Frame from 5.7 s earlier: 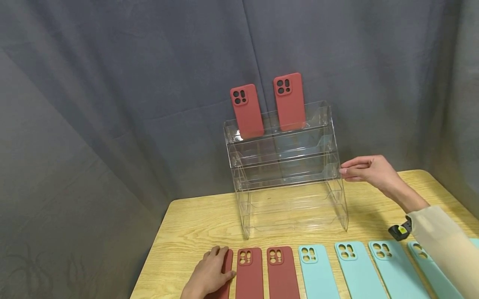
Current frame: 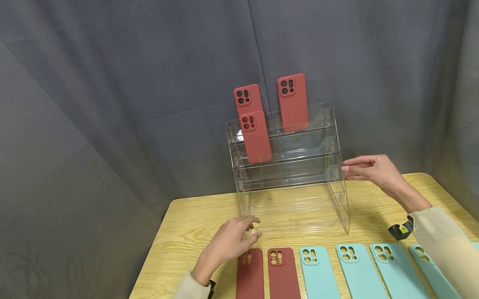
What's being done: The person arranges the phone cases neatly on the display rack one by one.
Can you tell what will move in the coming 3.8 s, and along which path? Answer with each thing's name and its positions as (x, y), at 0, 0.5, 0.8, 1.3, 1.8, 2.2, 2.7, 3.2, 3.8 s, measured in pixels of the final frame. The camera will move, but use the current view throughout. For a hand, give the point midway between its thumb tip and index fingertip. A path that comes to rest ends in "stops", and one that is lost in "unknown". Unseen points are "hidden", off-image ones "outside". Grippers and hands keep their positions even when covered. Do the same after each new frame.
red phone case: (250, 278) (250, 278) (250, 278) (251, 279) (251, 279) (251, 278) (250, 277) (256, 263) (269, 233)
left hand: (261, 223) (261, 243) (261, 247) (264, 252) (264, 254) (264, 255) (264, 250) (266, 233) (276, 205)

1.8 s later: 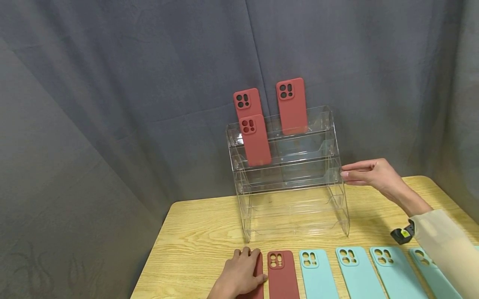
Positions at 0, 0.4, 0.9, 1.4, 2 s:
red phone case: (251, 281) (250, 280) (250, 279) (255, 265) (268, 235)
left hand: (264, 256) (264, 258) (264, 252) (265, 236) (276, 208)

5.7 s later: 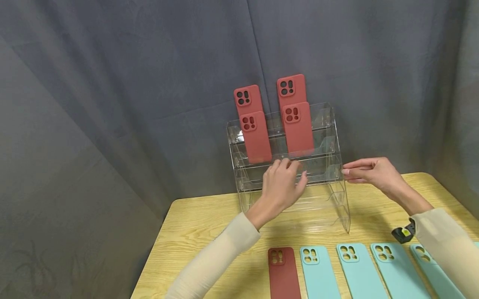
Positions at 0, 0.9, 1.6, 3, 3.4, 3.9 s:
red phone case: (284, 277) (284, 277) (285, 278) (280, 271) (278, 243) (271, 205)
left hand: (300, 168) (290, 238) (290, 253) (289, 242) (283, 215) (275, 180)

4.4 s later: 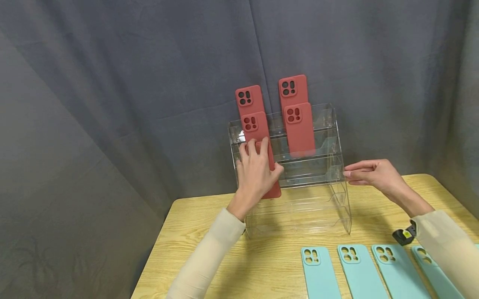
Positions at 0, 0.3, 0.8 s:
red phone case: (264, 169) (262, 159) (261, 158)
left hand: (271, 150) (269, 140) (269, 142)

